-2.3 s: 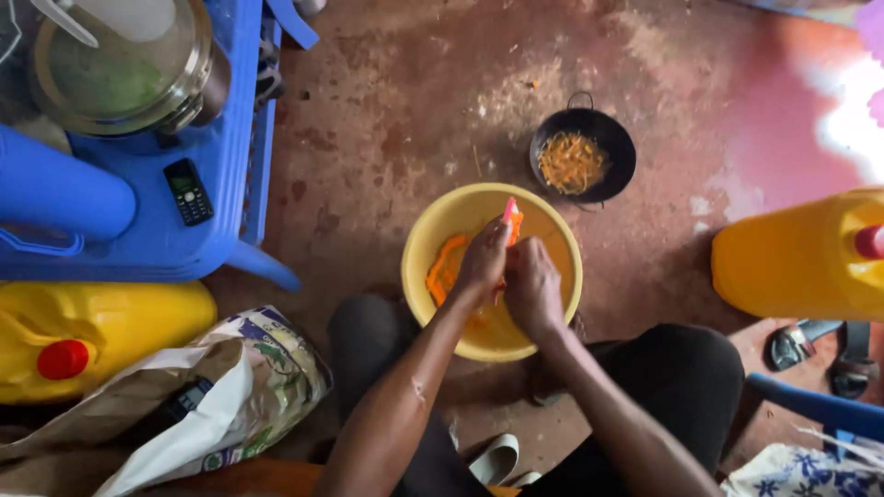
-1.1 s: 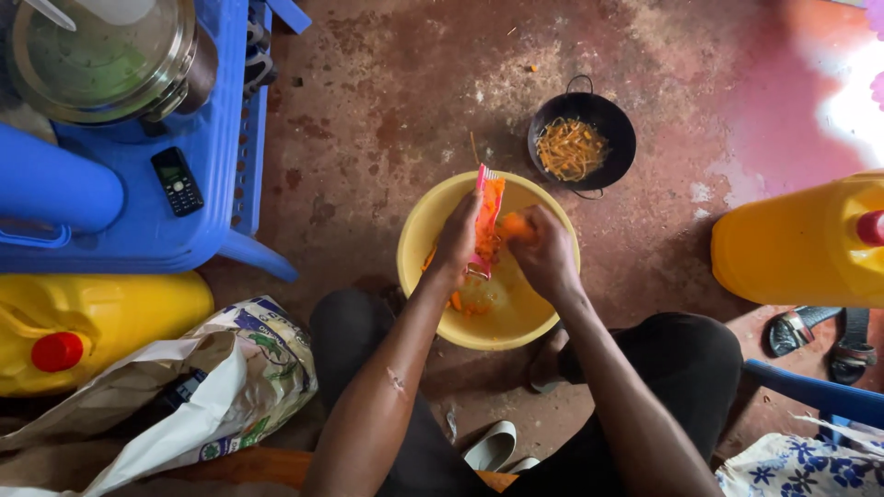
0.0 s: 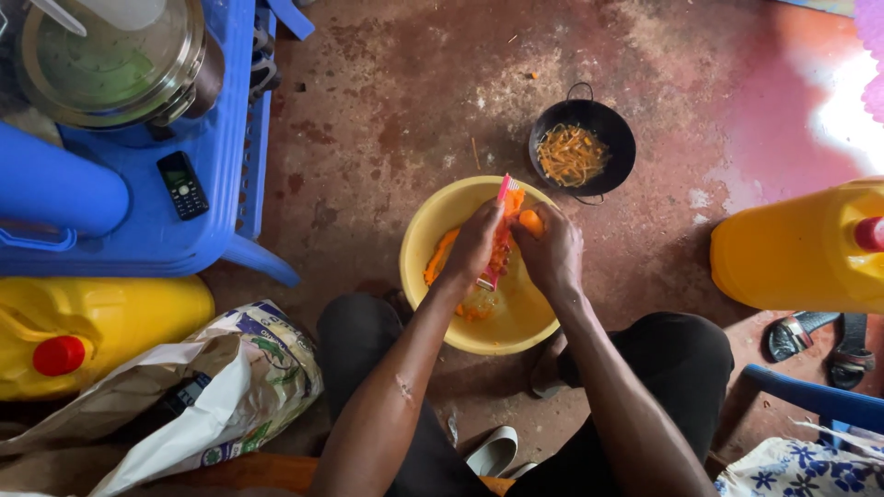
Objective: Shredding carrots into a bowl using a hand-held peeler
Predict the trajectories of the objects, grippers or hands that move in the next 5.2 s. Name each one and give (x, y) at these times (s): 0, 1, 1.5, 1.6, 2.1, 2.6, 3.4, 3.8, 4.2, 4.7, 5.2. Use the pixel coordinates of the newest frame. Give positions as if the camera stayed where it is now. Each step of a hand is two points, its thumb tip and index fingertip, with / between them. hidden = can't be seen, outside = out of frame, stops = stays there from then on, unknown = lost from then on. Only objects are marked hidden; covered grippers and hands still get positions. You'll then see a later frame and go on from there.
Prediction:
pink hand-held grater-peeler: (501, 232) (491, 224) (493, 217) (486, 215) (486, 217) (482, 219) (499, 220) (498, 226) stops
peeled carrot: (529, 221) (577, 175) (519, 202) (524, 195) (571, 170) (495, 209) (512, 214) (505, 229) (509, 225) (504, 234) (499, 243)
left hand: (506, 204)/(513, 194) (486, 189)/(491, 188) (489, 189)/(498, 184) (480, 184)/(486, 176) (473, 185)/(487, 189) (470, 190)/(486, 194) (502, 198)/(506, 182) (497, 204)/(499, 190) (502, 218)/(506, 202) (496, 204)/(501, 195) (494, 202)/(497, 193)
right hand: (513, 224)/(523, 217) (554, 168)/(558, 157) (501, 207)/(505, 193) (504, 201)/(510, 190) (556, 184)/(562, 163) (495, 216)/(498, 200) (513, 225)/(521, 215) (508, 240)/(508, 233) (511, 233)/(519, 224) (504, 243)/(508, 239) (494, 253)/(500, 242)

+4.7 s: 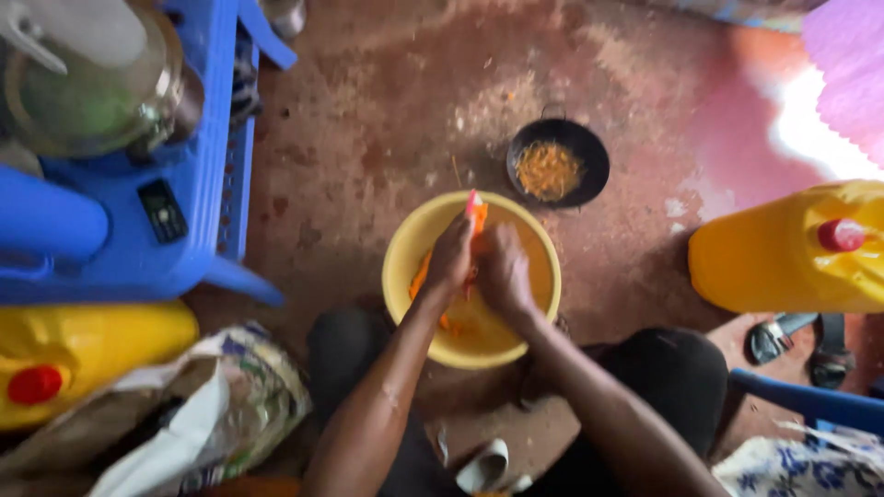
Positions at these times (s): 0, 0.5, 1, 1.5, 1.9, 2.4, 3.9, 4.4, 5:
peeled carrot: (480, 246) (475, 255) hidden hidden hidden hidden (481, 229) (481, 228) (482, 238)
left hand: (470, 217)/(476, 208) (467, 215)/(471, 206) (471, 218)/(480, 211) (475, 216)/(482, 209) (478, 218)/(482, 213) (475, 217)/(482, 207) (458, 203)/(459, 192) (460, 207)/(465, 193) (463, 214)/(469, 202)
right hand: (480, 255)/(483, 251) (470, 265)/(476, 254) (474, 260)/(481, 252) (482, 249)/(488, 249) (483, 249)/(485, 248) (470, 261)/(480, 252) (481, 246)/(485, 223) (469, 238)/(483, 219) (477, 237)/(487, 230)

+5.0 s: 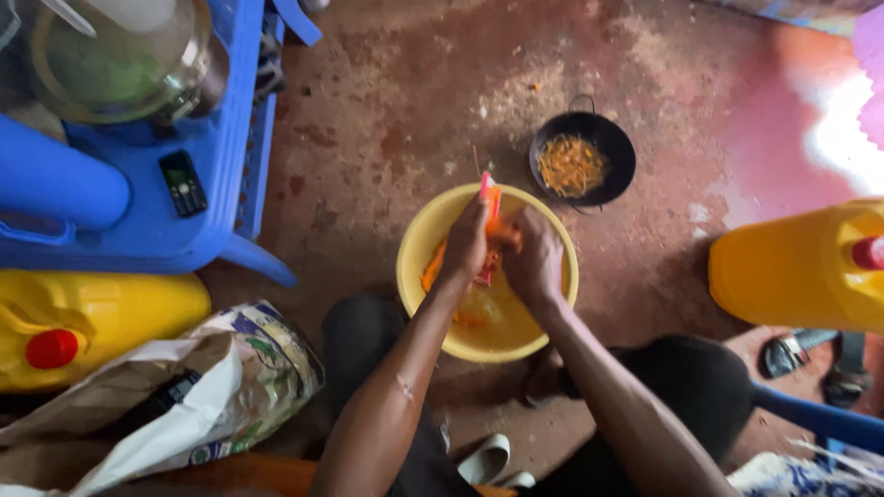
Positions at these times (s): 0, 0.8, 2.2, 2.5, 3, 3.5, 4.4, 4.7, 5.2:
peeled carrot: (504, 233) (511, 232) (512, 223) (512, 222) (510, 224) (496, 237) (510, 235) (515, 231) (687, 177)
left hand: (487, 207)/(494, 195) (497, 217)/(500, 199) (492, 200)/(493, 191) (488, 204)/(496, 196) (479, 192)/(487, 191) (484, 191)/(485, 187) (490, 186)/(489, 182) (486, 190)/(487, 185) (477, 191)/(482, 191)
right hand: (499, 232)/(510, 226) (514, 237)/(511, 230) (515, 225)/(514, 209) (506, 234)/(512, 208) (499, 236)/(503, 220) (480, 243)/(490, 231) (491, 239)/(497, 223) (498, 235)/(503, 221) (667, 161)/(660, 163)

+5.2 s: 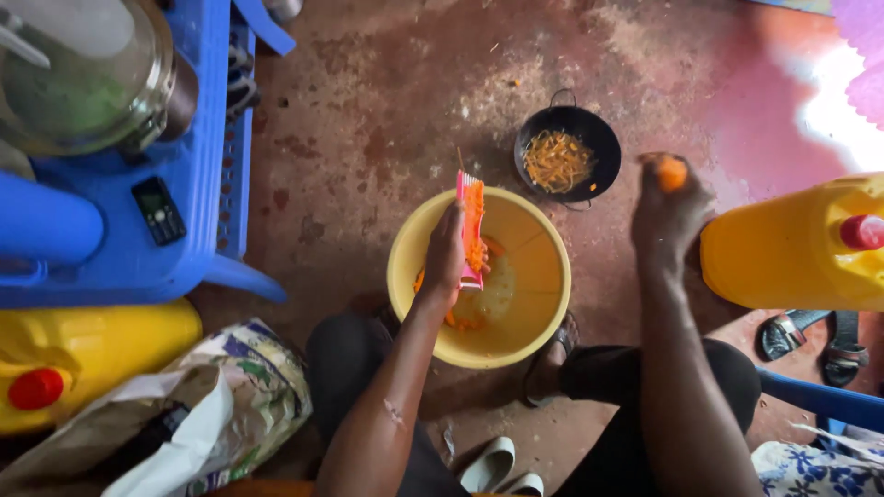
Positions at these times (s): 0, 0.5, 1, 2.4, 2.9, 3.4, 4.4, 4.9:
pink hand-held grater-peeler: (471, 231) (476, 234) (482, 234) (467, 298) (484, 302) (489, 301) (493, 293) (498, 284)
peeled carrot: (670, 174) (527, 219) (498, 233) (486, 299) (502, 303) (507, 293) hidden hidden
left hand: (459, 201)/(466, 198) (466, 205)/(473, 202) (473, 205)/(473, 194) (462, 271)/(460, 249) (486, 272)/(480, 252) (489, 271)/(487, 253) (499, 275)/(500, 255) (507, 267)/(502, 249)
right hand: (649, 158)/(642, 160) (514, 231)/(522, 204) (490, 245)/(500, 220) (479, 311)/(489, 286) (495, 315)/(503, 296) (500, 297)/(509, 284) (505, 301)/(504, 293) (505, 307)/(505, 306)

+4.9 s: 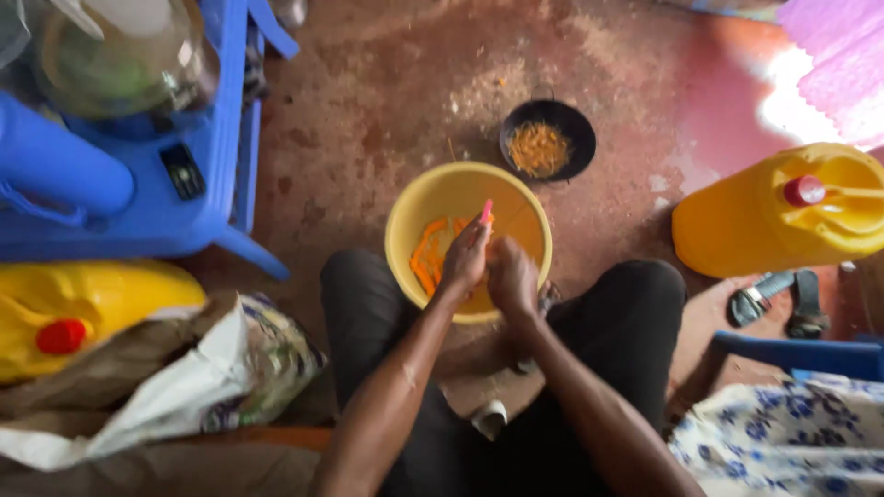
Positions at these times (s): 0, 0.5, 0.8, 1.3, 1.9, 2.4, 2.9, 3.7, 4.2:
peeled carrot: hidden hidden (495, 225) (497, 231) (483, 244) (492, 246) (483, 244) (479, 251) hidden
left hand: (492, 220)/(488, 209) (489, 219)/(490, 209) (489, 218)/(490, 209) (482, 211)/(487, 209) (475, 208)/(477, 204) (483, 222)/(490, 213) (476, 213)/(481, 208) (474, 210)/(479, 207) (483, 217)/(486, 215)
right hand: (492, 258)/(491, 258) (495, 249)/(494, 250) (495, 235)/(497, 234) (494, 243)/(502, 227) (481, 252)/(487, 239) (493, 254)/(494, 245) (487, 250)/(484, 244) (475, 257)/(480, 246) (482, 257)/(489, 254)

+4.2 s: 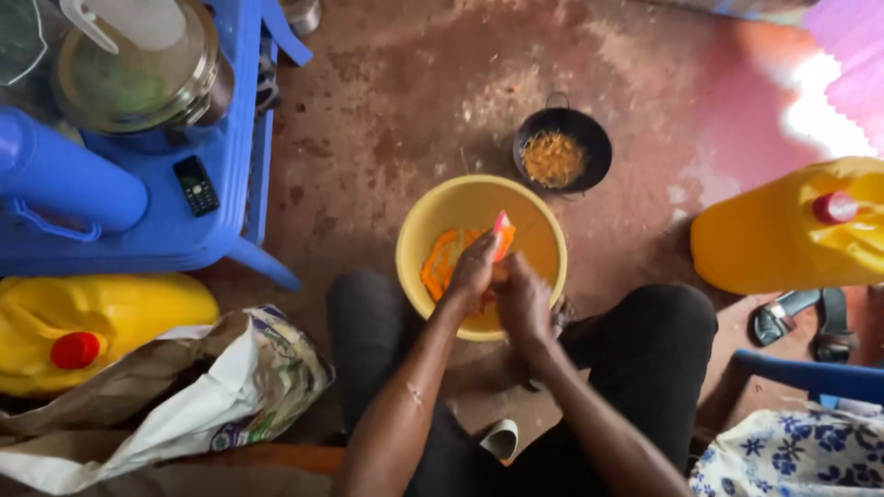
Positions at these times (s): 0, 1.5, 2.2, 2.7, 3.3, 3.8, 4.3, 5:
left hand: (497, 236)/(500, 232) (506, 227)/(510, 222) (498, 233)/(503, 228) (511, 230)/(516, 222) (503, 227)/(509, 222) (508, 230)/(515, 226) (506, 238)/(515, 238) (490, 215)/(495, 207)
right hand: (495, 277)/(502, 273) (514, 258)/(521, 255) (508, 244)/(514, 246) (515, 244)/(522, 246) (504, 259)/(510, 271) (500, 270)/(511, 274) (512, 252)/(522, 244) (499, 264)/(508, 250)

